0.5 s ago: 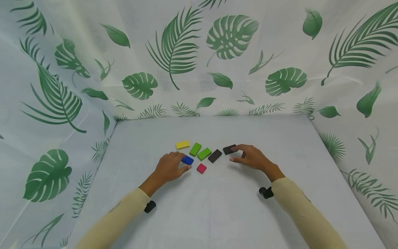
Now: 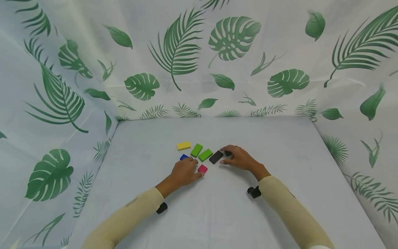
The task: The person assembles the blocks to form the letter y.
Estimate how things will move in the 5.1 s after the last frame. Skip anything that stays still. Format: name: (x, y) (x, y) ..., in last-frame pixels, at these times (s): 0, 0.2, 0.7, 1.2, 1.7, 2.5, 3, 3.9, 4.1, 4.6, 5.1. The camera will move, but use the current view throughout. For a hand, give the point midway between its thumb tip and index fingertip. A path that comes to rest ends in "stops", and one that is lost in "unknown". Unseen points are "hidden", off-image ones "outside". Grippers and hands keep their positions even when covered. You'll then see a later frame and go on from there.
small pink square block: (203, 169) (203, 169) (203, 169) (205, 169) (208, 169) stops
black rectangular block: (216, 157) (216, 157) (216, 157) (216, 157) (216, 158) (219, 160) (222, 164) (222, 162) stops
left hand: (206, 169) (208, 171) (209, 171) (211, 170) (214, 170) stops
right hand: (227, 157) (225, 157) (224, 157) (223, 157) (224, 157) (227, 160) (230, 164) (231, 162) stops

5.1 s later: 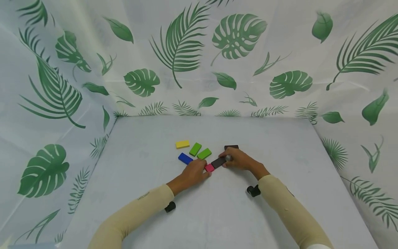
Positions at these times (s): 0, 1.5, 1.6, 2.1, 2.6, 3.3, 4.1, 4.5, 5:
right hand: (228, 161) (227, 161) (227, 161) (227, 160) (237, 149) (241, 149) (243, 151) (244, 153) (242, 155)

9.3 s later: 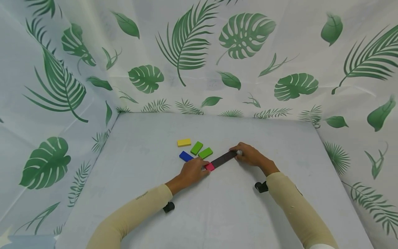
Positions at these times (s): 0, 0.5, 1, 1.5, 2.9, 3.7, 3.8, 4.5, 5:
left hand: (216, 167) (216, 167) (216, 167) (215, 167) (213, 149) (215, 152) stops
right hand: (239, 154) (239, 155) (238, 154) (240, 154) (224, 165) (220, 167) (220, 167) (218, 169) (218, 170)

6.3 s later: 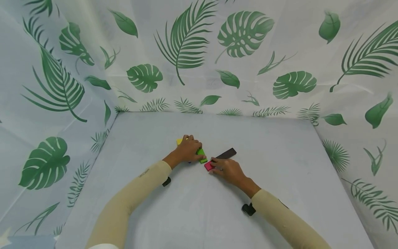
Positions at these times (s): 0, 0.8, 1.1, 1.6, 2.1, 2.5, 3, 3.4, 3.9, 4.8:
left hand: (210, 152) (210, 154) (211, 154) (211, 154) (211, 154) (211, 154) (211, 154) (211, 154) (208, 148) (200, 146)
right hand: (217, 167) (217, 167) (217, 167) (217, 167) (217, 167) (217, 167) (218, 167) (218, 166) (218, 164) (215, 157)

